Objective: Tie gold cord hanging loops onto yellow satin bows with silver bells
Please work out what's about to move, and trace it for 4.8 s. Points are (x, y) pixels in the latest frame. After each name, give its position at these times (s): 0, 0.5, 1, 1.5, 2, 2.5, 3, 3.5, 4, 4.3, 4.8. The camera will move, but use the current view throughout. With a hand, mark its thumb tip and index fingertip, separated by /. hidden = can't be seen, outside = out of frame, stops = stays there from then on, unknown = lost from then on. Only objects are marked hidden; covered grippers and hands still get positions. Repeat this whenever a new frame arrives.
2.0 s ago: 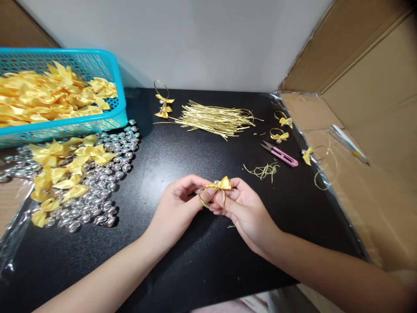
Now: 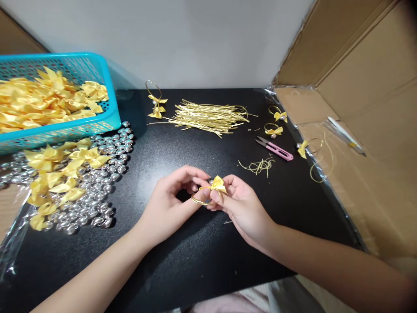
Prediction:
yellow satin bow with gold cord loop and silver bell: (214, 186) (211, 184) (206, 184) (197, 178) (205, 184) (207, 185) (197, 178) (198, 179) (206, 188) (210, 187) (211, 186)
left hand: (212, 191)/(208, 182) (210, 185)/(201, 172) (204, 183)/(193, 169) (193, 177)/(179, 167) (201, 183)/(188, 172) (204, 185)/(190, 172) (193, 179)/(179, 169) (194, 179)/(179, 170) (203, 192)/(194, 185) (203, 194)/(196, 188) (204, 195)/(201, 192)
right hand: (208, 193)/(221, 190) (207, 192)/(219, 188) (199, 215)/(203, 187) (224, 179)/(216, 194) (206, 201)/(209, 200) (211, 195)/(215, 199) (209, 218)/(218, 226) (212, 219)/(217, 221) (222, 206)/(209, 203) (218, 193)/(218, 201) (213, 191)/(211, 198)

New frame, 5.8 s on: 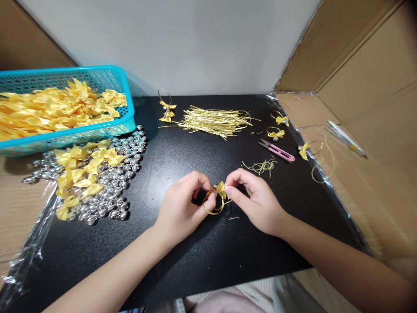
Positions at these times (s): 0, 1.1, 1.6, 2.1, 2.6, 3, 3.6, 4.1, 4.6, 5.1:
yellow satin bow with gold cord loop and silver bell: (218, 191) (217, 191) (222, 197) (216, 188) (216, 188) (217, 188) (216, 185) (213, 181) stops
left hand: (211, 193)/(209, 195) (210, 195)/(201, 202) (213, 198)/(205, 211) (207, 192)/(194, 200) (208, 192)/(197, 202) (210, 192)/(214, 192) (207, 189)/(210, 190) (202, 187)/(203, 188) (203, 189)/(199, 190) (206, 181)/(192, 179)
right hand: (225, 188)/(227, 192) (223, 196)/(227, 202) (231, 182)/(233, 190) (223, 199)/(228, 204) (219, 214)/(226, 220) (219, 210)/(223, 217) (219, 214)/(216, 207) (235, 189)/(234, 187) (208, 213)/(220, 215) (228, 195)/(222, 188)

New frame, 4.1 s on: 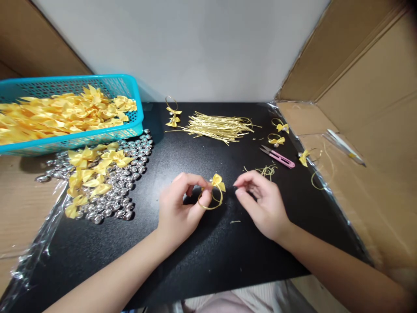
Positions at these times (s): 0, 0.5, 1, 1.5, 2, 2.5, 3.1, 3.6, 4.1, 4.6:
yellow satin bow with gold cord loop and silver bell: (216, 184) (216, 186) (214, 185) (225, 201) (225, 201) (227, 199) (226, 195) (225, 194) (225, 195) (225, 200)
left hand: (205, 190)/(207, 190) (207, 191)/(203, 192) (210, 184)/(197, 182) (223, 195)/(209, 190) (224, 192)/(209, 185) (225, 192)/(213, 187) (229, 196)/(217, 185) (223, 190)/(217, 195) (228, 194)/(219, 193) (231, 200)/(220, 199)
right hand: (237, 192)/(236, 190) (211, 215)/(222, 218) (230, 198)/(224, 191) (222, 195)/(224, 193) (222, 192)/(224, 192) (222, 191)/(224, 191) (224, 188)/(226, 191) (225, 188)/(228, 192) (224, 188)/(227, 191) (221, 192)/(224, 195)

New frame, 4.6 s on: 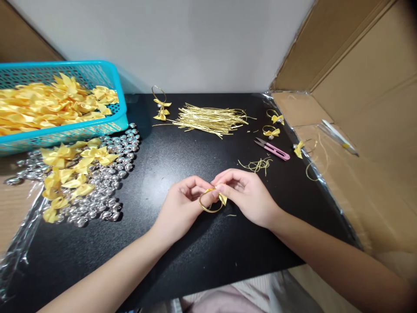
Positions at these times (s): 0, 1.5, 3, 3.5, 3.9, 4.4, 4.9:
left hand: (224, 196)/(213, 195) (225, 202)/(211, 204) (224, 199)/(214, 201) stops
right hand: (214, 188)/(217, 191) (263, 137)/(266, 142) (264, 135)/(271, 143) (265, 155)/(271, 152) (254, 161)/(252, 157) (248, 168)/(245, 157) (246, 166)/(249, 152)

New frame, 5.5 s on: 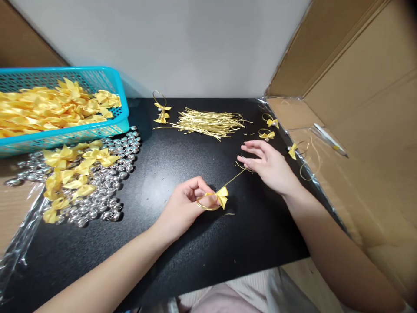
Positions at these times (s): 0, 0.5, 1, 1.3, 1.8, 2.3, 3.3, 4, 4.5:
left hand: (222, 197)/(210, 199) (222, 197)/(210, 199) (222, 198)/(210, 200) (221, 198)/(211, 200) (221, 206)/(209, 205) (221, 206)/(209, 205) (222, 195)/(223, 197) (223, 200)/(217, 201) (221, 197)/(219, 200)
right hand: (243, 160)/(247, 146) (247, 157)/(248, 149) (250, 146)/(258, 144) (252, 145)/(259, 146) (262, 145)/(276, 144) (266, 145)/(282, 149) (284, 149)/(290, 151) (293, 158)/(298, 160) (293, 153)/(299, 157)

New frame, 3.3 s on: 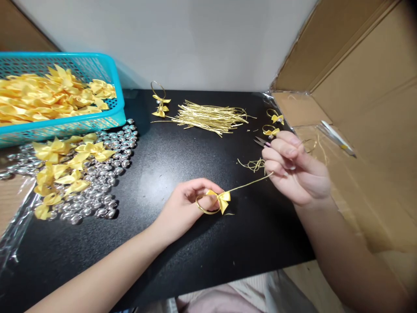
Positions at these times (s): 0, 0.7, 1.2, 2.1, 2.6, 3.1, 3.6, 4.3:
pink thread snips: (272, 149) (272, 149) (272, 149) (272, 149) (272, 149) (272, 149) (273, 147) (260, 147)
left hand: (223, 195)/(223, 197) (223, 200)/(217, 201) (222, 197)/(219, 200) (227, 200)/(222, 199) (223, 203)/(219, 203) (221, 201)/(218, 201) (221, 198)/(218, 198) (222, 196)/(214, 195)
right hand: (295, 148)/(299, 150) (307, 159)/(307, 161) (307, 154)/(308, 157) (292, 138)/(296, 143) (297, 145)/(308, 149) (265, 143)/(278, 145) (266, 147)/(271, 145) (259, 149)/(264, 153)

